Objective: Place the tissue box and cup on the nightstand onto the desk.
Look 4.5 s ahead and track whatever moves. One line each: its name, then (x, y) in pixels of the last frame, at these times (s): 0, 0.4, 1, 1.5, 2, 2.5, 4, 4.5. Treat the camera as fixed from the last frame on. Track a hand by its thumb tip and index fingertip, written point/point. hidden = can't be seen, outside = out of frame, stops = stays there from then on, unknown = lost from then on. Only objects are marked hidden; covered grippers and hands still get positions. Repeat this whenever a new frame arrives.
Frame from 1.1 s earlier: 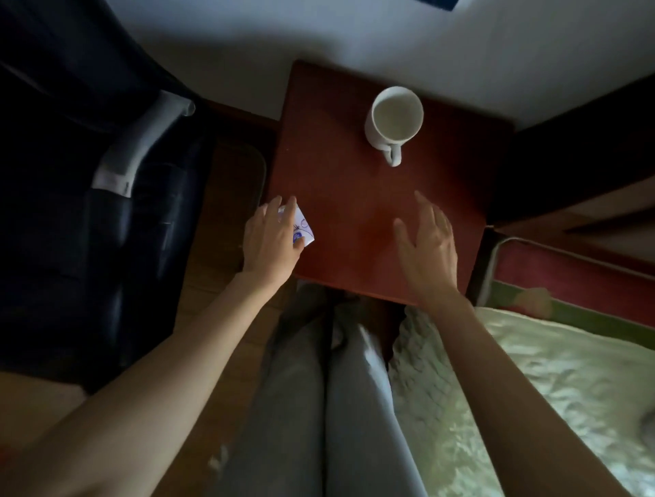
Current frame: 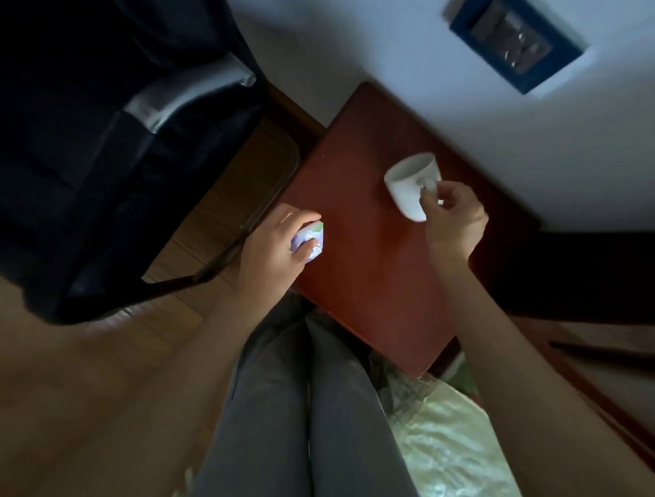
small purple and white tissue pack: (308, 240) (181, 295) outside hidden hidden hidden hidden hidden
white ceramic mug: (413, 187) (344, 246) outside hidden hidden hidden hidden hidden
left hand: (313, 238)/(316, 217) (192, 287)/(177, 252) outside unknown
right hand: (429, 187)/(433, 188) (362, 242)/(371, 229) outside unknown

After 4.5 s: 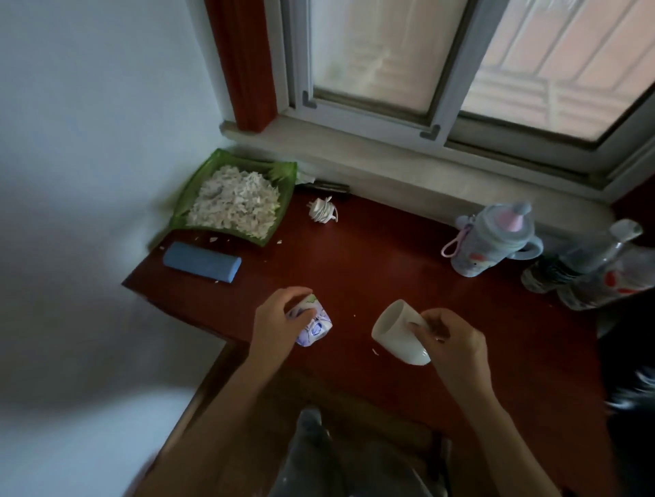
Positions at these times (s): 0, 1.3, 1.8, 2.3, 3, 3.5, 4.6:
small purple and white tissue pack: (310, 321) (375, 232) stops
white ceramic mug: (403, 332) (444, 283) (467, 289) (520, 328) (555, 315) (556, 329) (566, 315)
left hand: (311, 311)/(310, 290) (376, 222)/(372, 214) (388, 239)/(386, 226) (421, 333)/(423, 304) (416, 336)/(423, 304) stops
right hand: (412, 327)/(417, 319) (449, 288)/(457, 283) (477, 292)/(482, 290) (544, 328)/(547, 329) (581, 320)/(583, 326) (562, 353)/(566, 358) (563, 331)/(565, 343)

